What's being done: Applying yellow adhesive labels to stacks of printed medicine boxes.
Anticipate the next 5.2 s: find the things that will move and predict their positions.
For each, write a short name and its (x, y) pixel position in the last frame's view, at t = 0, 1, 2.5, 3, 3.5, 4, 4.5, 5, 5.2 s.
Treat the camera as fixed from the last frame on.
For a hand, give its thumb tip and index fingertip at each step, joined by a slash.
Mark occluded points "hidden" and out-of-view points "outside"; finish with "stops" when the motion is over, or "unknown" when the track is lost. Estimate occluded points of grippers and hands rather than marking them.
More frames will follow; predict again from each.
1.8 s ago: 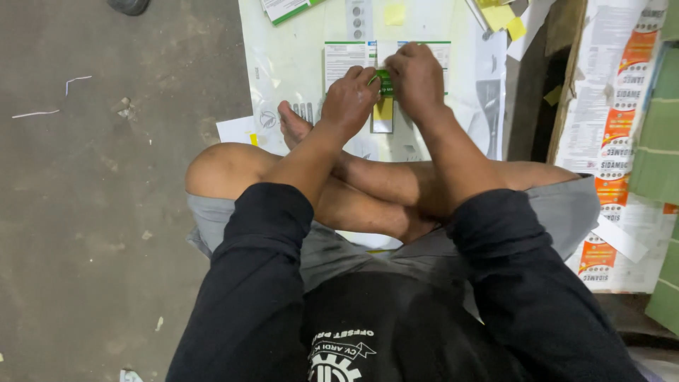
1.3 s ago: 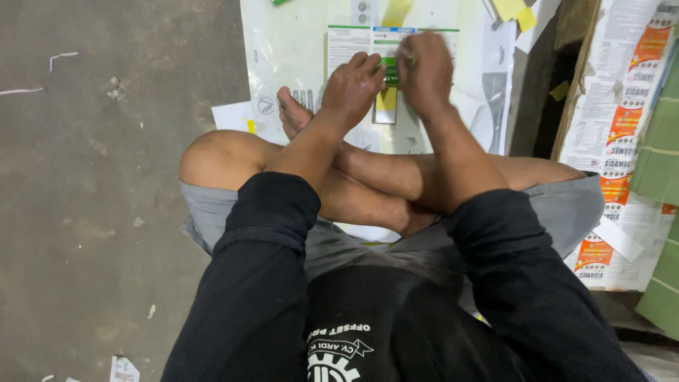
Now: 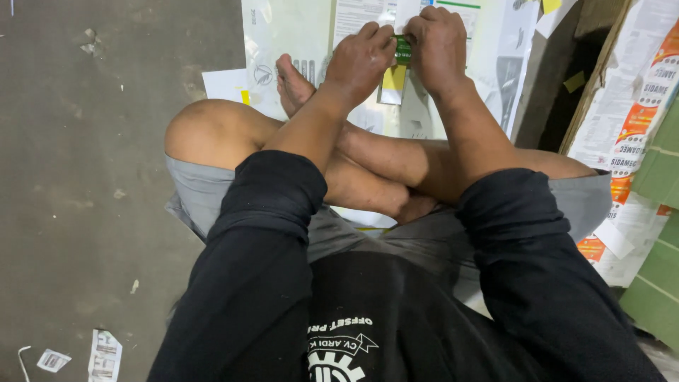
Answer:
stack of green-and-white printed medicine cartons: (404, 33) (404, 33) (392, 32) (390, 29) (392, 33) (394, 35) (406, 40) (421, 38) (421, 38)
yellow-and-white adhesive strip: (400, 31) (396, 51) (384, 36) (382, 31) (385, 35) (431, 30) stops
left hand: (390, 61)/(389, 46) (372, 52)/(393, 34) (353, 49)/(383, 15) (354, 42)/(378, 16) (353, 40)/outside (331, 17)/outside (355, 15)/outside (412, 14)/outside (419, 15)/outside
right hand: (414, 35)/(411, 37) (400, 86)/(400, 79) (392, 39)/(399, 32) (386, 34)/(404, 15) (380, 31)/outside (478, 19)/(484, 21) (474, 15)/(465, 32) outside outside

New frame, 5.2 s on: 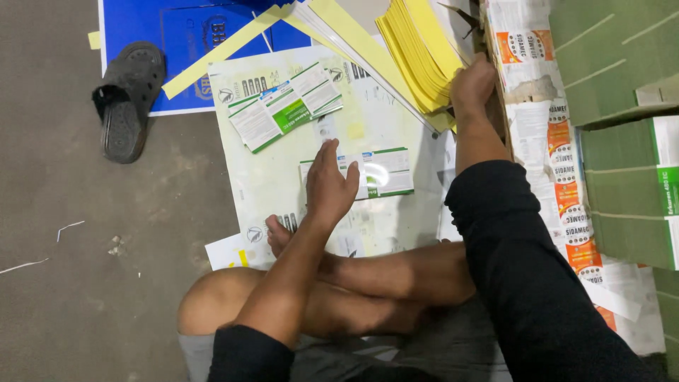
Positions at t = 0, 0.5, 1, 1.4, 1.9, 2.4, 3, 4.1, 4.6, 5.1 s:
yellow-and-white adhesive strip: (434, 39) (432, 35) (386, 117) (378, 123) (398, 133) (369, 150) (389, 156) (391, 164) (365, 154) (353, 157)
left hand: (352, 166)/(332, 141) (355, 170)/(337, 145) (370, 171)/(369, 174) (363, 175)/(360, 180) (367, 181)/(363, 180) (365, 188)/(363, 185) (356, 190)/(352, 188) (355, 192)/(352, 192) (356, 194)/(354, 196) (347, 185)/(348, 194)
right hand: (459, 66)/(472, 58) (471, 68)/(477, 68) (383, 169)/(381, 165) (376, 176)/(396, 161) (378, 185)/(385, 167) (373, 189)/(385, 171) (367, 191)/(379, 181) (365, 193)/(378, 188) (365, 188)/(363, 189) (359, 201)/(361, 199)

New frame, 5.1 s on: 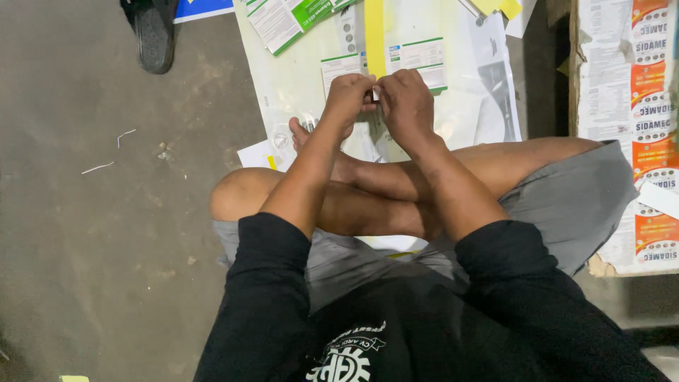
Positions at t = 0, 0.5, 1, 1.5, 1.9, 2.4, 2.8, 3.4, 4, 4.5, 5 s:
stack of green-and-white printed medicine cartons: (299, 14) (299, 14) (299, 14) (299, 14) (299, 14) outside outside hidden (386, 144) (379, 135) (374, 129)
yellow-and-white adhesive strip: (375, 37) (369, 52) (372, 55) (380, 35) (383, 14) outside outside (375, 107) stops
small yellow backing paper scrap: hidden (539, 19) (562, 75) stops
left hand: (373, 77)/(374, 89) (381, 94)/(382, 102) (379, 106)/(379, 115) (319, 59)/(304, 59) (293, 23)/outside (293, 28)/outside (295, 34)/outside (298, 66)/(280, 32) (361, 112)/(351, 73) (344, 90)/(317, 64) (336, 87)/(314, 64)
right hand: (379, 89)/(381, 86) (517, 55)/(496, 53) (393, 89)/(387, 79) (389, 82)/(390, 68) (384, 80)/(388, 63) (386, 71)/(390, 59) (386, 73)/(390, 62) (418, 63)/(438, 35) (428, 83)/(432, 63) (437, 70)/(450, 32) (442, 64)/(447, 36)

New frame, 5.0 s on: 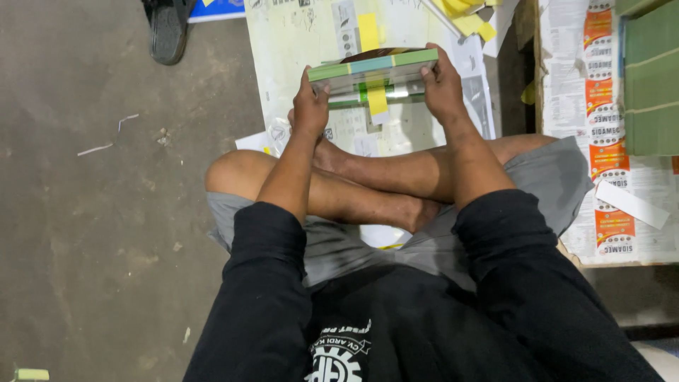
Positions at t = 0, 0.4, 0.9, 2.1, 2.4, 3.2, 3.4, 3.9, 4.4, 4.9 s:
left hand: (326, 87)/(306, 64) (325, 88)/(303, 66) (320, 91)/(309, 69) (325, 70)/(321, 77) (326, 72)/(320, 80) (326, 73)/(322, 81) (325, 73)/(321, 82) (339, 71)/(312, 40) (335, 104)/(353, 35) (339, 105)/(350, 28)
right hand: (422, 69)/(426, 45) (423, 68)/(432, 37) (426, 68)/(423, 56) (433, 56)/(433, 62) (434, 55)/(436, 58) (433, 57)/(436, 57) (432, 57)/(436, 57) (406, 108)/(402, 29) (413, 101)/(390, 31) (420, 99)/(394, 28)

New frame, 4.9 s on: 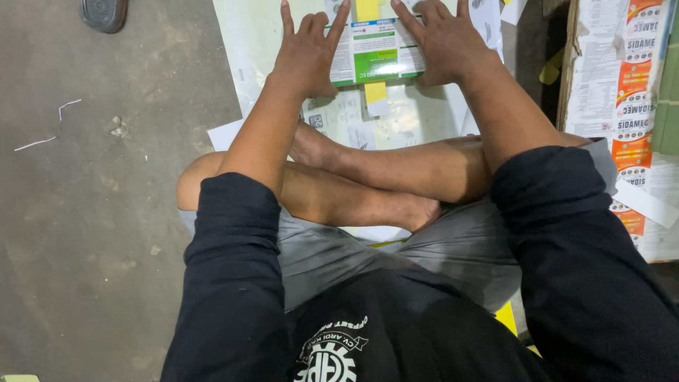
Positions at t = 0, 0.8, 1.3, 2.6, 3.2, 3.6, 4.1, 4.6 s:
yellow-and-white adhesive strip: (375, 91) (375, 91) (375, 91) (360, 7) (352, 6) (344, 2) (344, 50) (343, 71)
left hand: (328, 95)/(342, 2) (327, 95)/(337, 2) (338, 77)/outside (360, 82)/(360, 66) (356, 89)/(356, 70) (363, 87)/(359, 70) (364, 86)/(358, 70) (365, 90)/(360, 62)
right hand: (422, 90)/(398, 2) (423, 91)/(403, 0) (427, 84)/outside outside (367, 2)/(380, 1) (374, 9)/(372, 2) (378, 59)/(374, 60) (382, 74)/(371, 66)

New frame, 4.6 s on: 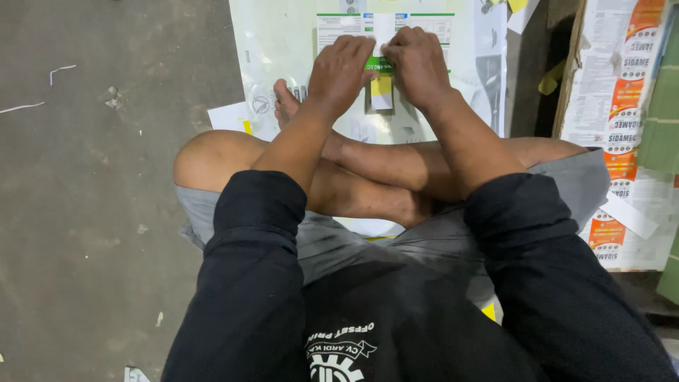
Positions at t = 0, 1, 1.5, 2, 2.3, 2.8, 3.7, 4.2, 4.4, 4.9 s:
stack of green-and-white printed medicine cartons: (384, 44) (384, 44) (384, 44) (384, 44) (384, 44) (384, 44) (377, 39) (388, 28) stops
yellow-and-white adhesive strip: (383, 49) (373, 57) (373, 51) (375, 48) (376, 47) (378, 46) (376, 40) stops
left hand: (374, 76)/(372, 46) (346, 66)/(369, 52) (343, 66)/(369, 36) (343, 65)/(369, 34) (344, 65)/(371, 34) (343, 61)/(373, 35) (319, 31)/(297, 17) (342, 6)/outside outside outside
right hand: (392, 60)/(382, 51) (378, 58)/(387, 52) (380, 53)/(388, 51) (379, 49)/(389, 48) (378, 50)/(389, 48) (378, 50)/(389, 47) (428, 14)/outside outside outside outside

